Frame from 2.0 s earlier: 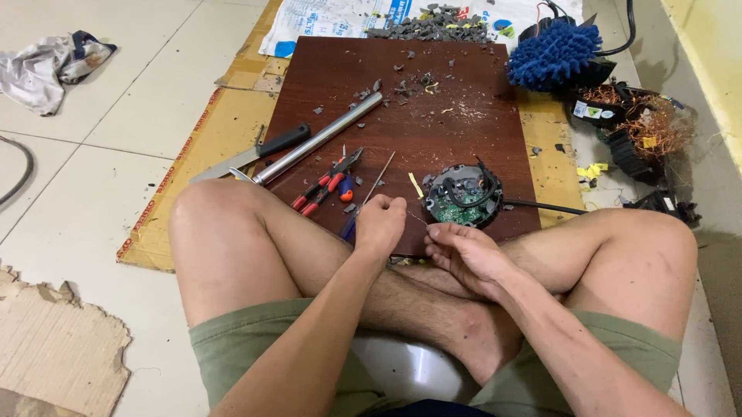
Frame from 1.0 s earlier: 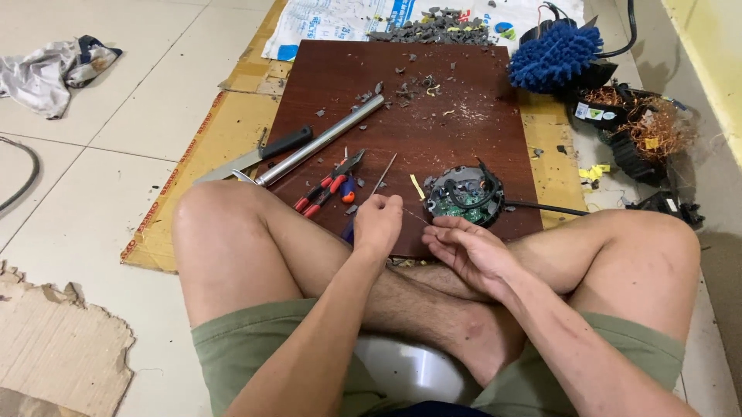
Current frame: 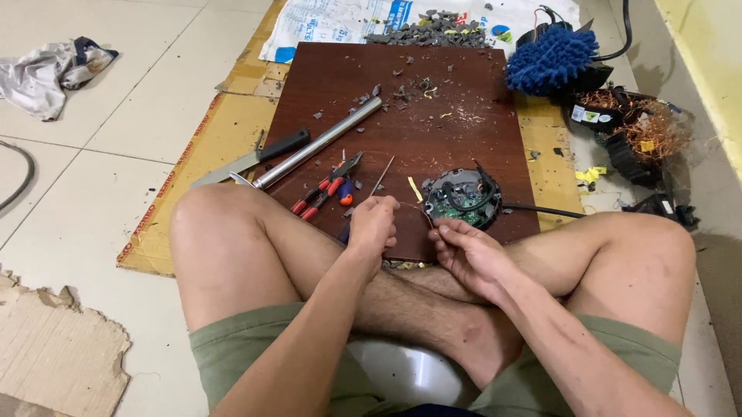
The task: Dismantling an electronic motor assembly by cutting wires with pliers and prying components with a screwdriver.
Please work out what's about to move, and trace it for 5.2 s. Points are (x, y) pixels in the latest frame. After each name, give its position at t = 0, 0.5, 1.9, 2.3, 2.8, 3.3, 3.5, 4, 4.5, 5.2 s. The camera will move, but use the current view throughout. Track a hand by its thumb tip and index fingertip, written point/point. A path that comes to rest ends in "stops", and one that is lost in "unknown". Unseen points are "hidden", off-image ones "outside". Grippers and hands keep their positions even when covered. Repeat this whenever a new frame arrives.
short thin wire: (416, 208) (430, 209) (430, 237) (432, 239) (430, 229) stops
left hand: (397, 207)/(398, 210) (414, 211)/(414, 211) (431, 246)/(427, 236) (427, 248)/(427, 238) (424, 234)/(423, 226) (427, 229)/(425, 222) (427, 233)/(427, 227) (431, 235)/(431, 227) (432, 241)/(434, 233) (431, 232)/(426, 226)
right hand: (442, 227)/(437, 221) (458, 207)/(448, 216) (432, 235)/(429, 233) (433, 238)/(431, 234) (441, 232)/(438, 222) (432, 225)/(424, 223) (433, 234)/(431, 231) (441, 228)/(433, 236) (441, 233)/(438, 235) (437, 231)/(430, 234)

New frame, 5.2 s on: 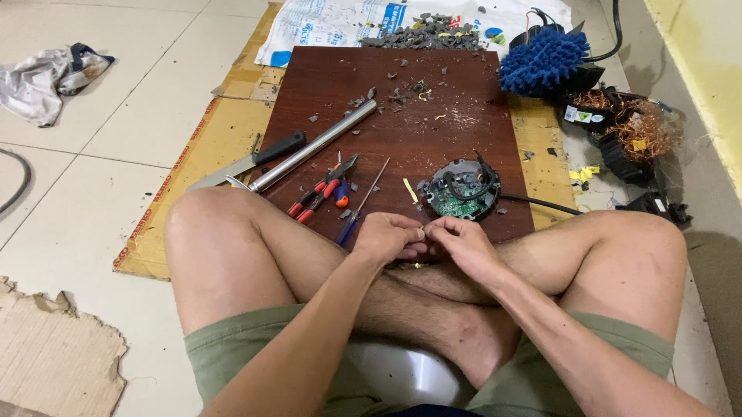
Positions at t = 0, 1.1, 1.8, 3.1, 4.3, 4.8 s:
left hand: (421, 234)/(417, 228) (419, 233)/(420, 232) (412, 235)/(418, 235) (409, 237)/(412, 237) (419, 236)/(419, 241) (408, 221)/(409, 227)
right hand: (427, 233)/(420, 236) (425, 240)/(423, 242) (426, 241)/(428, 246) (424, 227)/(422, 243) (442, 219)/(435, 226) (422, 240)/(427, 252)

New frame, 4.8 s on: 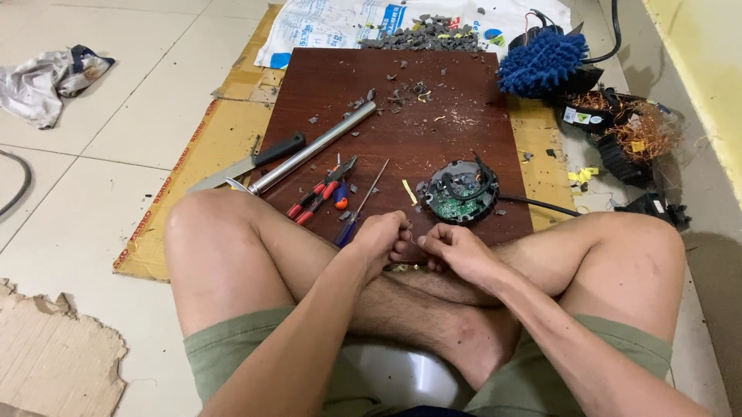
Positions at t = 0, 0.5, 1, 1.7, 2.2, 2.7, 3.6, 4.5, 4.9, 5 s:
short thin wire: (414, 241) (412, 227) (409, 213) (413, 220) (415, 225) (423, 235) stops
left hand: (407, 222)/(408, 228) (412, 260)/(413, 255) (405, 211)/(409, 222) (386, 239)/(401, 222) (405, 217)/(406, 222) (418, 238)/(418, 230) (419, 239)/(420, 234) stops
right hand: (421, 241)/(426, 253) (424, 221)/(421, 237) (466, 209)/(458, 209) (646, 141)/(625, 142) (423, 229)/(419, 225) (423, 242)/(426, 236) (426, 249)/(421, 244) (423, 254)/(425, 254) (426, 252)/(425, 252) (427, 247)/(421, 246)

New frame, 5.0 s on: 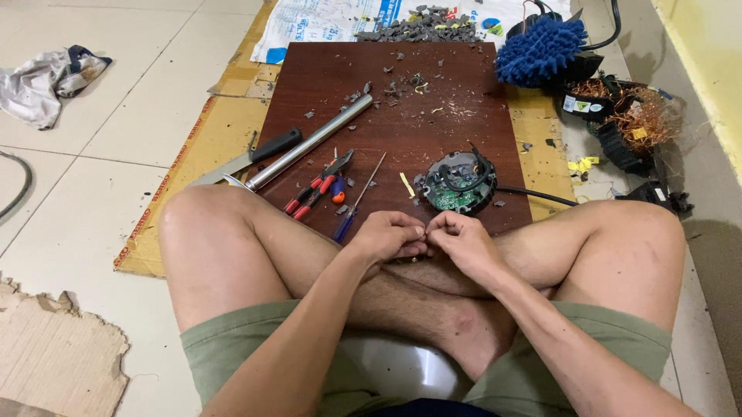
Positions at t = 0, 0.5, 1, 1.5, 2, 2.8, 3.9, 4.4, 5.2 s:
right hand: (428, 238)/(423, 237) (423, 235)/(420, 235) (427, 225)/(422, 230) (428, 230)/(424, 237) (433, 228)/(422, 237) (444, 215)/(441, 217) (432, 227)/(427, 234) (436, 219)/(431, 231) (440, 221)/(433, 232)

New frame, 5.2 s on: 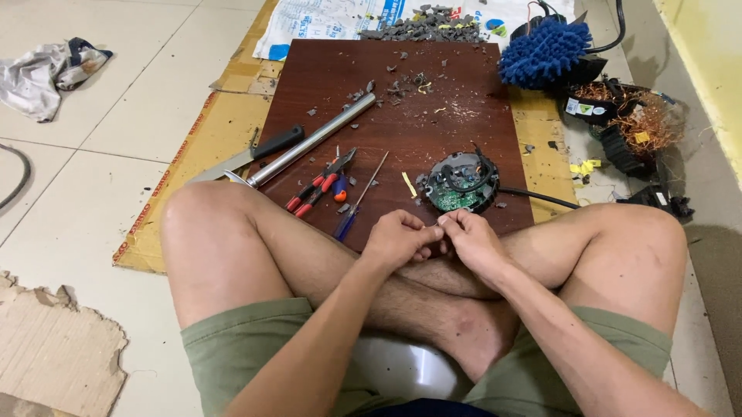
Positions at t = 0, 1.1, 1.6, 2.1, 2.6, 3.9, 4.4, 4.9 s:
short thin wire: (439, 226) (437, 221) (434, 224) (437, 224) (438, 223) (421, 218) (430, 223) (429, 222)
left hand: (437, 235)/(422, 234) (426, 219)/(422, 227) (422, 231)/(424, 228) (424, 233)/(417, 234) (423, 234)/(424, 232) (410, 216)/(418, 223) (429, 229)/(422, 229) (421, 222)/(423, 225)

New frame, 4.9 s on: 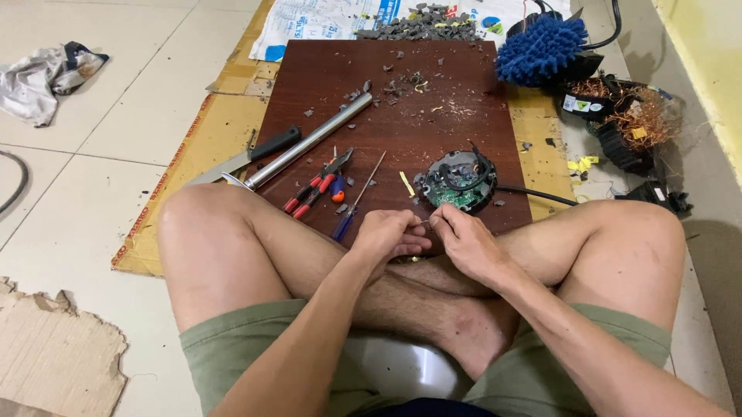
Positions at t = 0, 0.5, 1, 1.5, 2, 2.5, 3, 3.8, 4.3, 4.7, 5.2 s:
red and black pliers: (322, 182) (322, 182) (322, 182) (322, 182) (332, 171) (411, 192) (415, 202) (413, 178) (413, 206) (416, 206) (429, 234)
short thin wire: (424, 221) (431, 223) (427, 224) (426, 209) (437, 204) (449, 193) (450, 196) (454, 196) (448, 197) (447, 199) (454, 200)
left hand: (417, 222)/(419, 224) (426, 226)/(422, 227) (422, 228)/(419, 227) (394, 205)/(382, 202) (321, 180)/(303, 176) (384, 214)/(382, 202) (390, 227)/(387, 213) (390, 201)/(386, 194) (388, 226)/(386, 215) (387, 227)/(387, 221) (420, 249)/(434, 246)
right hand: (431, 223)/(432, 230) (436, 223)/(435, 230) (432, 222)/(431, 230) (438, 212)/(436, 221) (443, 208)/(441, 219) (456, 202)/(451, 215) (454, 204)/(451, 215) (463, 203)/(456, 215) (452, 205)/(452, 214) (452, 206)/(451, 215) (461, 204)/(460, 211)

